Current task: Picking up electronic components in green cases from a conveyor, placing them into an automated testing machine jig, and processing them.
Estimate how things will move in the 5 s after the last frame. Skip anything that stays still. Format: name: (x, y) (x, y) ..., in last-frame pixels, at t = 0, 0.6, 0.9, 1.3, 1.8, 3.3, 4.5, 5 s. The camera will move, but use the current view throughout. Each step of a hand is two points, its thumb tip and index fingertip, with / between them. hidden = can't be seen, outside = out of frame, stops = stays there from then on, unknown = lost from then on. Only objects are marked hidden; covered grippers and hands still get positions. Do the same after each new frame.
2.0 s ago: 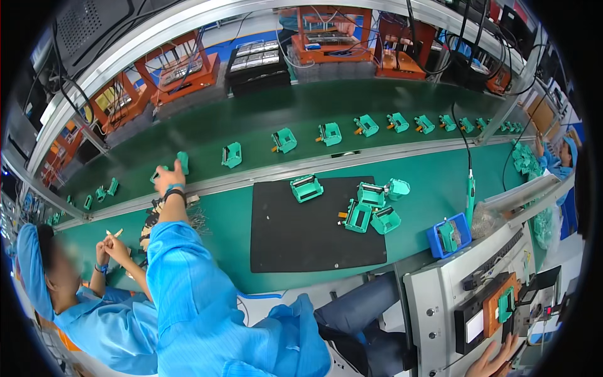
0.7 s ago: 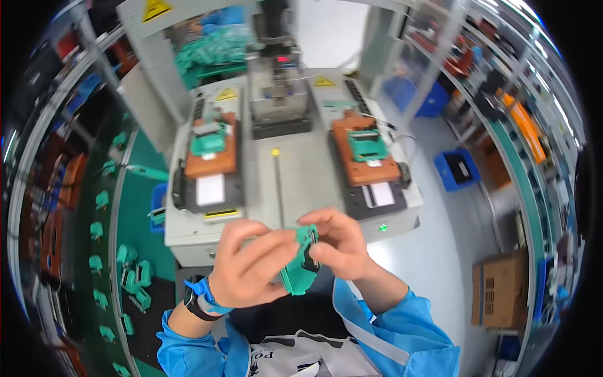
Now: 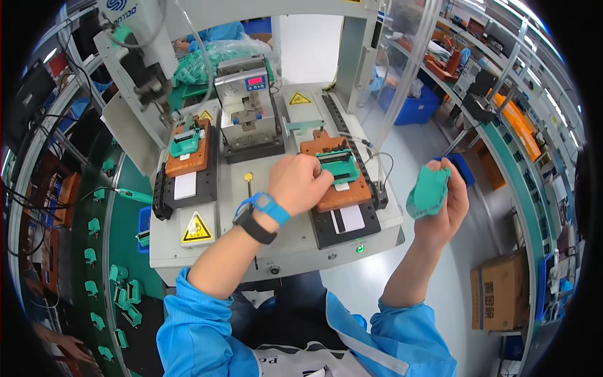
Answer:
green plastic component case: (337, 167) (90, 294) outside outside hidden hidden hidden hidden
green plastic component case: (429, 191) (350, 164) (316, 119) stops
green plastic component case: (186, 142) (186, 142) (186, 142) (186, 142) (186, 142) (186, 142) (92, 334) outside
green plastic component case: (123, 365) (123, 365) (123, 365) (123, 365) (101, 344) (277, 240) (210, 177) (203, 181)
left hand: (323, 177)/(310, 180) (102, 298)/(109, 306) outside outside (101, 349)/(100, 356) (176, 227)/(164, 212) (100, 344)/(104, 344) outside
right hand: (431, 186)/(433, 162) (350, 153)/(340, 143) (352, 148)/(356, 133) (343, 167)/(352, 149) (268, 204)/(280, 176) (273, 233)/(272, 221) (190, 168)/(191, 164) (196, 191)/(191, 165)

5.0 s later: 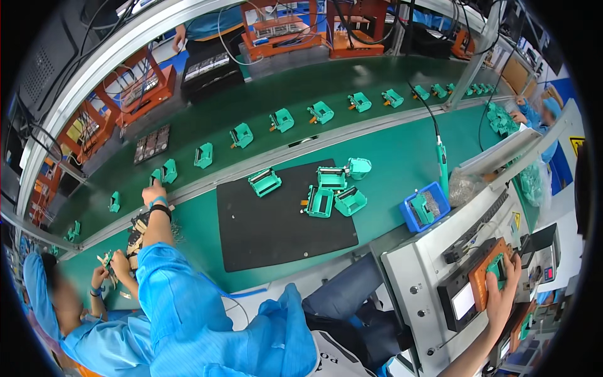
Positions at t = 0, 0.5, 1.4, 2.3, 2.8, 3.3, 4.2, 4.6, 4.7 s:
green plastic component case: (526, 326) (526, 326) (526, 326) (526, 326) (498, 355) (477, 375) (173, 162) (169, 168) (169, 168)
green plastic component case: (156, 176) (185, 153) hidden hidden hidden hidden (128, 198) stops
green plastic component case: (497, 271) (496, 270) (518, 239) stops
green plastic component case: (204, 156) (204, 156) (355, 221) outside outside (506, 364) (500, 360) stops
green plastic component case: (241, 135) (241, 135) (241, 135) (241, 135) (241, 135) (241, 135) (241, 135) (192, 155) (196, 147)
left hand: (159, 179)/(154, 190) (196, 157)/(186, 160) (348, 241)/(330, 213) outside/(478, 367) (492, 358)/(490, 350) (475, 360)/(473, 355) (172, 167)/(176, 174) (204, 157)/(190, 159) (205, 151)/(195, 156)
right hand: (493, 274)/(507, 256) (500, 275)/(508, 262) (457, 338)/(480, 319) outside outside (513, 364)/(519, 356) (508, 362)/(520, 356) (511, 352)/(524, 348) (508, 350)/(522, 346)

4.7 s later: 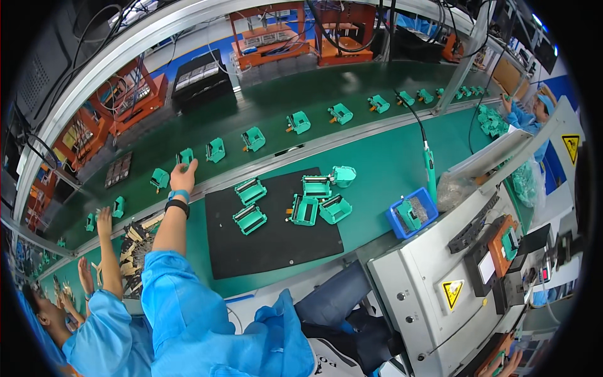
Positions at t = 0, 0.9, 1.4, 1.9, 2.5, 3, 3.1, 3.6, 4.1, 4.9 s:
green plastic component case: (509, 243) (509, 243) (509, 243) (509, 243) (478, 263) (486, 267) (493, 252) (320, 155) (147, 176) hidden
green plastic component case: (185, 157) (417, 348) (441, 339) (439, 346) (440, 342) (479, 315) (495, 301) (475, 273) (486, 271) (474, 271)
left hand: (195, 161)/(186, 165) (404, 360)/(437, 347) (435, 342)/(467, 327) (459, 292)/(476, 269) (471, 267)/(473, 243) (482, 247)/(470, 245) (482, 228)/(471, 233) (278, 156)/(277, 166) (153, 181)/(155, 188) (212, 145)/(212, 133)
right hand: (503, 354)/(518, 349) (429, 344)/(440, 324) (452, 346)/(460, 334) (453, 350)/(460, 337) (453, 347)/(464, 336) (494, 326)/(502, 320) (511, 312)/(518, 308) (486, 269)/(491, 259) (483, 277)/(495, 255) (475, 282)/(494, 265)

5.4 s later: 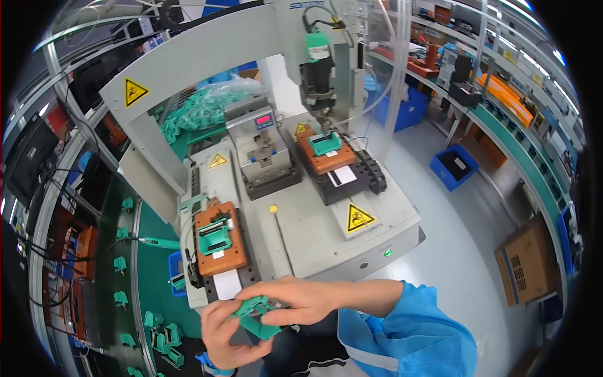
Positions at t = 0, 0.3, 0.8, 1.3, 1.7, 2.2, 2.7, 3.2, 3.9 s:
green plastic component case: (325, 143) (325, 143) (325, 143) (350, 186) (358, 219) (145, 346) outside outside outside
green plastic component case: (258, 317) (319, 280) (384, 230) (413, 216) (376, 168) (368, 176) (350, 177) (339, 161) (326, 142)
green plastic component case: outside outside outside outside outside outside outside outside (274, 317)
left hand: (268, 334)/(240, 311) (312, 298)/(314, 282) (353, 258)/(347, 227) (345, 198)/(333, 203) (335, 227)/(325, 235) (144, 358)/(151, 367) outside outside (262, 337)/(237, 319)
right hand: (268, 323)/(241, 300) (328, 283)/(319, 255) (394, 228)/(402, 217) (422, 206)/(421, 198) (387, 154)/(381, 145) (363, 189)/(353, 168) (321, 202)/(313, 180) (315, 199)/(318, 178) (267, 322)/(246, 296)

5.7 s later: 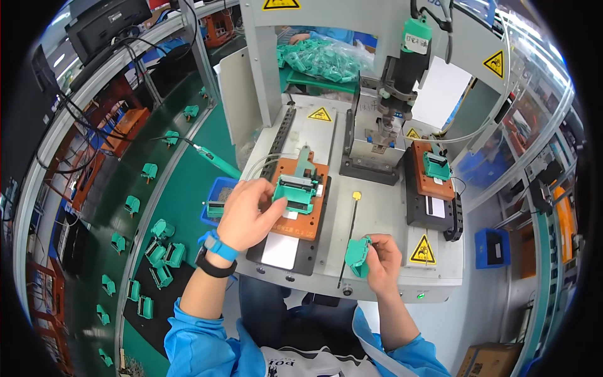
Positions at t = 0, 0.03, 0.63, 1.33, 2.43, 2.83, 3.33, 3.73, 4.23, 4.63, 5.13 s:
green plastic component case: (295, 193) (296, 193) (148, 233) (102, 343) hidden hidden hidden hidden hidden hidden hidden
green plastic component case: (436, 166) (436, 166) (436, 166) (436, 166) (436, 166) (436, 166) (436, 166) (436, 166) (437, 221) (419, 242) (106, 257)
green plastic component case: (358, 256) (355, 257) (299, 191) (313, 184) (310, 138) stops
green plastic component case: (109, 294) (109, 294) (109, 294) (109, 294) (127, 263) (279, 291) (404, 303) (453, 294) (472, 292) (451, 217) (440, 223)
left hand: (280, 200)/(270, 200) (280, 199)/(270, 200) (138, 241)/(142, 251) (105, 338)/(112, 345) (136, 268)/(124, 273) (273, 308)/(272, 288) (390, 324)/(407, 322) (409, 286)/(426, 260) (429, 229)/(415, 231) (390, 240)/(377, 242) (103, 271)/(109, 275)
right hand: (365, 249)/(366, 242) (363, 249)/(363, 242) (296, 178)/(299, 170) (313, 193)/(311, 165) (362, 242)/(376, 208) (350, 310)/(340, 262) (406, 311)/(407, 294) (455, 287)/(460, 283) (477, 286)/(480, 281) (460, 211)/(460, 201) (443, 225)/(442, 204)

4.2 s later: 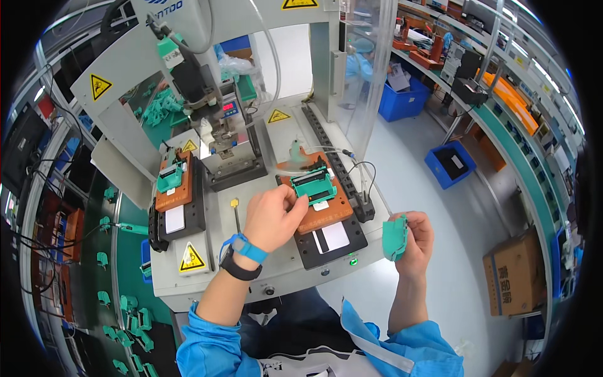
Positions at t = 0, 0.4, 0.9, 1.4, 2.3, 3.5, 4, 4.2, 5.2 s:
green plastic component case: (314, 186) (273, 224) (93, 339) outside hidden hidden hidden hidden hidden
green plastic component case: (170, 177) (170, 177) (170, 177) (170, 177) (170, 177) (170, 177) (170, 177) (193, 216) (99, 316)
green plastic component case: (395, 238) (316, 176) (316, 184) (325, 179) (281, 144) stops
green plastic component case: (99, 322) (99, 322) (99, 322) (99, 322) (154, 324) (241, 268) (290, 231) (286, 232) (212, 196)
left hand: (303, 199)/(292, 208) (248, 234)/(240, 241) (103, 355)/(108, 356) outside (159, 343)/(127, 324) (207, 315)/(181, 300) (182, 278)/(154, 251) (177, 253)/(159, 240) (100, 332)/(106, 333)
right hand: (404, 226)/(404, 219) (323, 165)/(318, 155) (315, 188)/(309, 167) (326, 180)/(325, 156) (187, 324)/(169, 292) (245, 254)/(247, 249) (282, 227)/(284, 222) (277, 227)/(282, 224) (188, 204)/(179, 197)

